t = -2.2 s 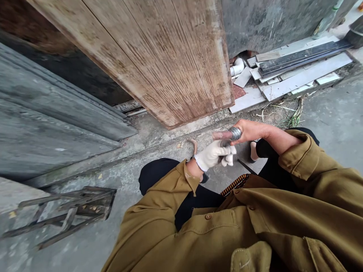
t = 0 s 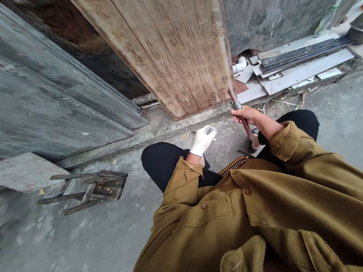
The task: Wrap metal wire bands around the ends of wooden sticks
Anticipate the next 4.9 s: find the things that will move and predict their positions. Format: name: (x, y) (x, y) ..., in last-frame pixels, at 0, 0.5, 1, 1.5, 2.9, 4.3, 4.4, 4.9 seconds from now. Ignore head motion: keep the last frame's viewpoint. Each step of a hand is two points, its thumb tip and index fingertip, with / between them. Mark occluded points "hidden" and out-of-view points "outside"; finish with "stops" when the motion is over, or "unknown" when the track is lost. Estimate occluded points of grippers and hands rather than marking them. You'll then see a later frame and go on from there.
wooden stick with wire band: (241, 114) (239, 112) (239, 109) (237, 140) (238, 126) (238, 142) (235, 133) (240, 132)
left hand: (216, 133)/(216, 133) (216, 137)/(216, 138) (213, 135)/(215, 137) (213, 132)/(215, 133) (225, 130)/(226, 131) (223, 133)/(224, 133) (223, 131)/(224, 132) (225, 134)/(227, 135)
right hand: (228, 112)/(233, 114) (231, 111)/(235, 110) (233, 112)/(236, 112) (244, 142)/(238, 142) (242, 128)/(244, 131) (243, 144)/(247, 141) (240, 135)/(242, 136) (242, 134)/(245, 134)

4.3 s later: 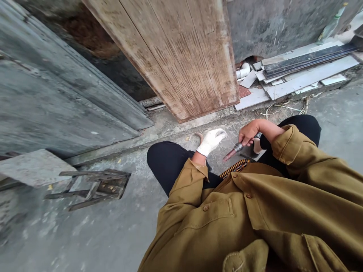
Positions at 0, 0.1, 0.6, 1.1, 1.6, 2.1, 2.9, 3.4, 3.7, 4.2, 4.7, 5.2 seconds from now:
wooden stick with wire band: (240, 145) (237, 136) (242, 135) (241, 105) (235, 123) (241, 142) (236, 134) (242, 139) (240, 110) (241, 142) (236, 112) (239, 105)
curved brown piece: (200, 136) (200, 136) (200, 136) (200, 136) (200, 136) hidden hidden (229, 151) (221, 147) (216, 149) (211, 151) (206, 153)
left hand: (225, 135)/(226, 136) (225, 133)/(226, 134) (227, 136)/(229, 138) (229, 137)/(231, 139) (225, 133)/(226, 135) (224, 133)/(225, 135) (226, 136)/(226, 138) (230, 142)/(230, 143) (228, 136)/(228, 139) (226, 135)/(226, 137) (230, 140)/(231, 143) (230, 140)/(230, 144)
right hand: (245, 147)/(249, 145) (241, 138)/(244, 139) (244, 137)/(247, 137) (239, 110)/(241, 115) (238, 127)/(241, 130) (244, 142)/(249, 141) (239, 137)/(243, 138) (243, 141)/(247, 139) (239, 113)/(239, 118) (246, 143)/(249, 142) (234, 117)/(237, 120) (236, 105)/(237, 113)

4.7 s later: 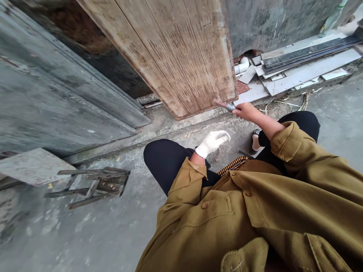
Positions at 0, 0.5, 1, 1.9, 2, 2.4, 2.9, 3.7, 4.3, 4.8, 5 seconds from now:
wooden stick with wire band: (234, 109) (237, 102) (235, 132) (230, 117) (232, 105) (235, 134) (234, 106) (235, 110) (238, 151) (230, 118) (233, 126)
curved brown piece: (205, 148) (199, 150) (217, 156) (216, 153) (215, 155) (212, 157) (218, 156) stops
left hand: (227, 138)/(229, 140) (228, 138)/(228, 141) (212, 131)/(213, 132) (217, 134)/(218, 136) (220, 136)/(221, 139) (212, 132)/(213, 135) (227, 140)/(228, 142) (221, 140)/(221, 144) (217, 137)/(218, 140) (229, 138)/(229, 140) unknown
right hand: (232, 114)/(235, 117) (233, 102)/(234, 110) (237, 138)/(242, 136) (231, 120)/(233, 125) (229, 106)/(231, 114) (238, 137)/(243, 135) (233, 110)/(237, 113) (231, 109)/(237, 114) (240, 153)/(245, 148) (227, 121)/(235, 124) (232, 133)/(238, 130)

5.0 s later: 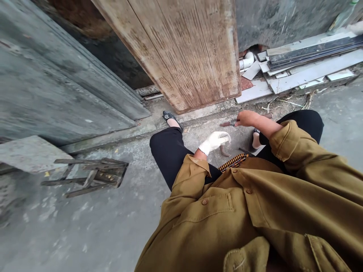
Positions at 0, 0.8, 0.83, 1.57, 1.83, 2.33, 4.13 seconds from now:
wooden stick with wire band: (235, 122) (234, 122) (234, 128) (231, 111) (236, 126) (246, 99) (236, 131)
right hand: (233, 130)/(240, 127) (233, 126)/(241, 124) (234, 132)/(242, 129) (228, 113)/(235, 120) (236, 132)/(243, 128) (237, 91)/(238, 103) (236, 134)/(243, 133)

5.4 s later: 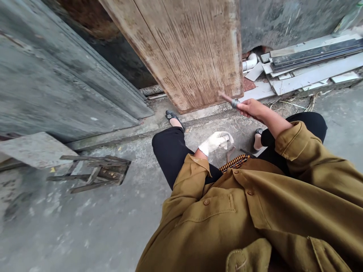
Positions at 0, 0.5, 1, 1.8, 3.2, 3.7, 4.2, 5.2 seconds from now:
wooden stick with wire band: (238, 105) (235, 130) (239, 125) (238, 122) (235, 109) (239, 143) (238, 105) (238, 120)
curved brown piece: (228, 153) (223, 156) (227, 149) (229, 146) (227, 146) (218, 156) (216, 158) (219, 152)
left hand: (230, 137)/(232, 143) (227, 134)/(228, 139) (228, 137)/(228, 141) (229, 137)/(228, 142) (230, 136)/(230, 142) (226, 135)/(224, 138) (232, 139)/(232, 145) unknown
right hand: (233, 106)/(238, 113) (237, 131)/(241, 133) (238, 129)/(247, 128) (235, 125)/(244, 125) (231, 111)/(235, 117) (241, 145)/(246, 143) (233, 107)/(238, 112) (238, 125)/(245, 124)

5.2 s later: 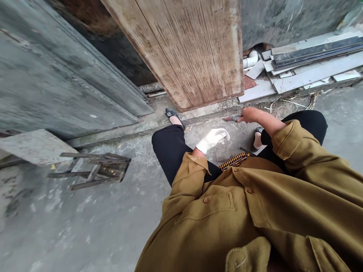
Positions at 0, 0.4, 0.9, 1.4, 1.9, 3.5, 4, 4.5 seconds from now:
wooden stick with wire band: (238, 118) (236, 113) (237, 111) (238, 104) (237, 142) (238, 141) (237, 112) (234, 135)
curved brown piece: (219, 150) (221, 148) (226, 149) (224, 148) hidden (229, 153) (226, 146) hidden
right hand: (238, 123)/(245, 123) (238, 115)/(239, 121) (234, 116)/(242, 118) (233, 104)/(236, 112) (239, 144)/(244, 143) (240, 143)/(246, 142) (235, 116)/(243, 118) (236, 136)/(243, 136)

